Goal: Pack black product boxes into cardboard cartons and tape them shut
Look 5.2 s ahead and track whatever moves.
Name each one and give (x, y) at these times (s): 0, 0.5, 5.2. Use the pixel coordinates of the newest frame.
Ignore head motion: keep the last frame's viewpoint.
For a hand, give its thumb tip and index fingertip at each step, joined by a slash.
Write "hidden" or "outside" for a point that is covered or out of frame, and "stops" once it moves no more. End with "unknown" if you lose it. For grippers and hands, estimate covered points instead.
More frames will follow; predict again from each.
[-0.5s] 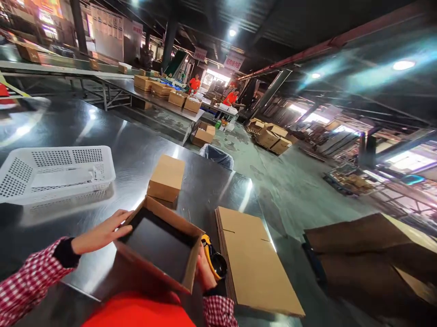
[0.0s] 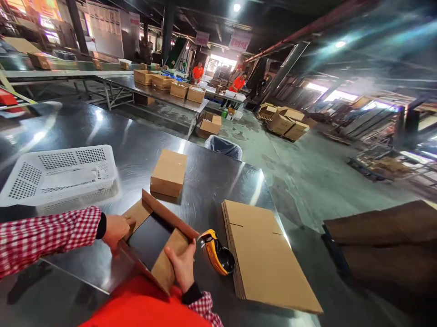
black product box: (150, 239) (156, 229) hidden
yellow tape dispenser: (217, 253) hidden (220, 314)
right hand: (171, 248)/(194, 234) (203, 225)/(185, 225) (228, 323)/(216, 307)

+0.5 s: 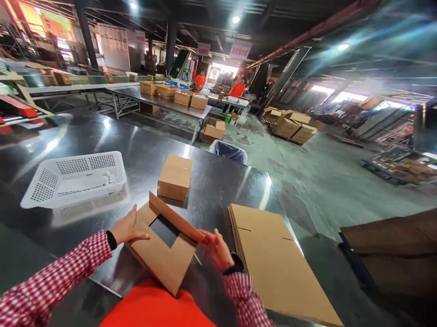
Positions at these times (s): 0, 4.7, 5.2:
yellow tape dispenser: hidden (230, 315) (204, 288)
right hand: (210, 227)/(192, 227) (237, 324)/(225, 309) (202, 284)/(199, 259)

